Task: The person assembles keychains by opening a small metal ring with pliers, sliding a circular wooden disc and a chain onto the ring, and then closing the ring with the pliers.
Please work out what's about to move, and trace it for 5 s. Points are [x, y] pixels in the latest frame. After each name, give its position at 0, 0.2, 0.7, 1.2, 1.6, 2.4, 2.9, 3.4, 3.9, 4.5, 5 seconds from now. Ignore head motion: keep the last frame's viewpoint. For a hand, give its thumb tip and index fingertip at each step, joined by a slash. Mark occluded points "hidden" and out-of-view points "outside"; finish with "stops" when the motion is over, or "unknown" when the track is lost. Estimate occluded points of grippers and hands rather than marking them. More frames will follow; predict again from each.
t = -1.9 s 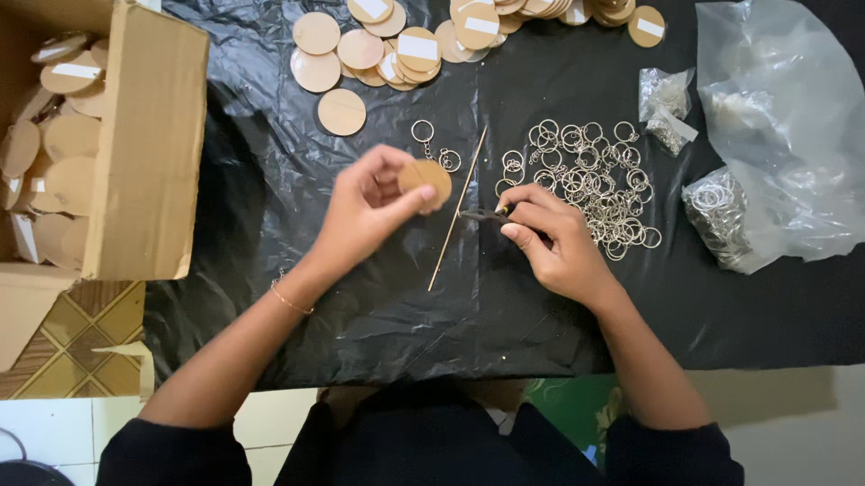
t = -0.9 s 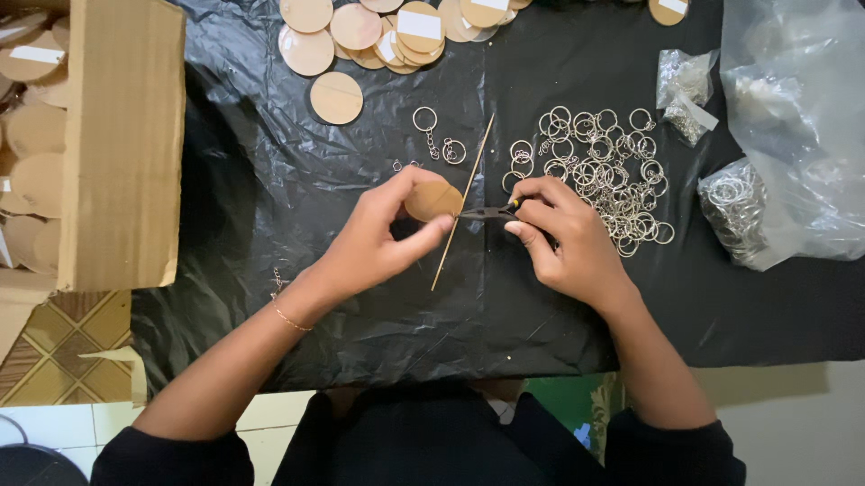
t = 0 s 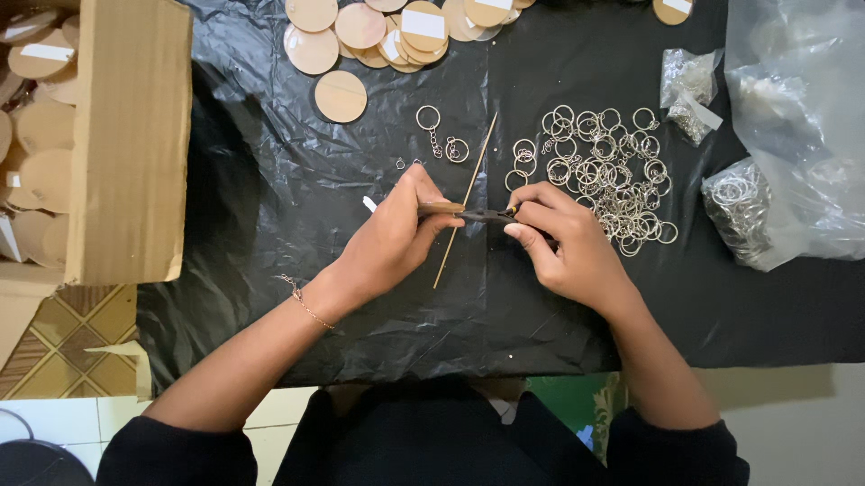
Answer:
round wooden disc: [437, 208] [437, 209] [436, 208] [435, 202] [432, 205] [416, 190] [424, 195] [425, 204] [427, 205] [438, 217] [450, 237]
black and yellow pliers: [497, 217] [498, 218] [496, 221] [499, 220] [507, 207] [485, 220] [476, 235] stops
metal key ring with chain: hidden hidden hidden hidden hidden hidden hidden hidden hidden [564, 170] [503, 224]
small metal jump ring: [459, 213] [460, 214] [459, 213] [464, 209] [464, 198] [445, 180] [451, 182] [455, 192] [455, 193] [468, 206] [484, 226]
left hand: [459, 216]/[438, 207] [460, 217]/[439, 208] [460, 217]/[434, 210] [457, 208]/[440, 205] [458, 203]/[451, 196] [438, 182]/[443, 180] [446, 190]/[445, 189] [445, 202]/[447, 200] [446, 203]/[448, 201] [460, 215]/[464, 212] [472, 237]/[479, 229]
right hand: [511, 225]/[526, 245] [511, 223]/[526, 243] [511, 227]/[527, 251] [510, 224]/[531, 250] [516, 216]/[529, 234] [497, 230]/[506, 241] [497, 213]/[501, 221] [561, 165]/[566, 146] [579, 160]/[568, 136] [570, 171]/[577, 166] [506, 235]/[536, 230]

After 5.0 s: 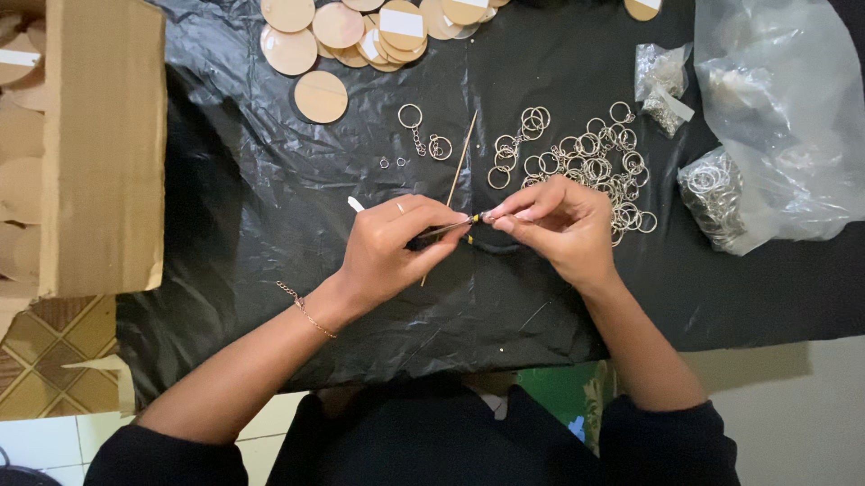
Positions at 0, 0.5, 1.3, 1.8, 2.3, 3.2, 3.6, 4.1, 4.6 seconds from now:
round wooden disc: [438, 232] [441, 229] [402, 192] [356, 152] [398, 190] [417, 211] [419, 213] stops
black and yellow pliers: [466, 231] [466, 231] [466, 231] [484, 218] [490, 208] [482, 201] [480, 204] stops
metal key ring with chain: [489, 217] [484, 220] [428, 183] [391, 162] hidden hidden hidden hidden hidden
small metal jump ring: [470, 220] [472, 219] [421, 170] [384, 134] [429, 181] [445, 196] stops
left hand: [460, 231]/[466, 223] [460, 228]/[465, 220] [423, 186]/[426, 182] [377, 142]/[375, 137] [424, 186]/[421, 179] [441, 206]/[437, 201] stops
right hand: [493, 228]/[522, 222] [487, 228]/[514, 224] [468, 249]/[487, 223] [486, 236]/[503, 233] [492, 225]/[499, 224] [484, 222]/[497, 219] stops

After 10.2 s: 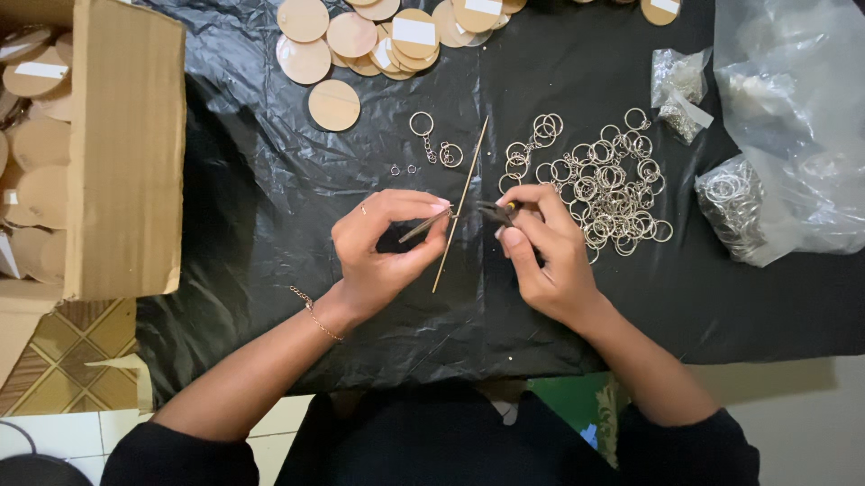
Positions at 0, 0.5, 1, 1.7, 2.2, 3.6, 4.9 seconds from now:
black and yellow pliers: [503, 215] [489, 217] [486, 222] [483, 222] [484, 225] [489, 218] [515, 199]
right hand: [512, 225]/[504, 247] [495, 232]/[489, 257] [491, 242]/[487, 264] [492, 239]/[490, 264] [489, 241]/[492, 267] [497, 229]/[490, 251] [527, 210]/[511, 243]

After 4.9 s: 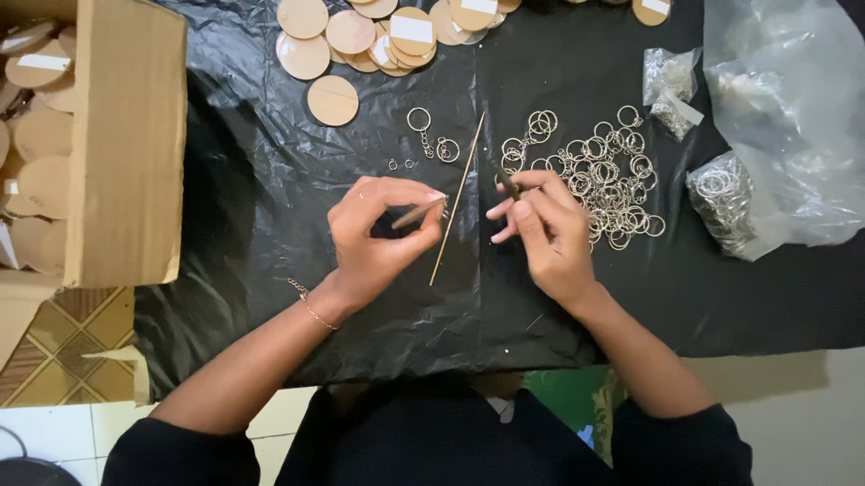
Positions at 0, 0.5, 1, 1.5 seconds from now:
round wooden disc: [416, 215] outside outside hidden
black and yellow pliers: [511, 189] [474, 233] [444, 262] [443, 266]
left hand: [441, 203]/[434, 203] [32, 59]/outside outside outside
right hand: [523, 200]/[507, 233] [488, 244]/[483, 263] [465, 272]/[469, 285] [459, 277]/[455, 273]

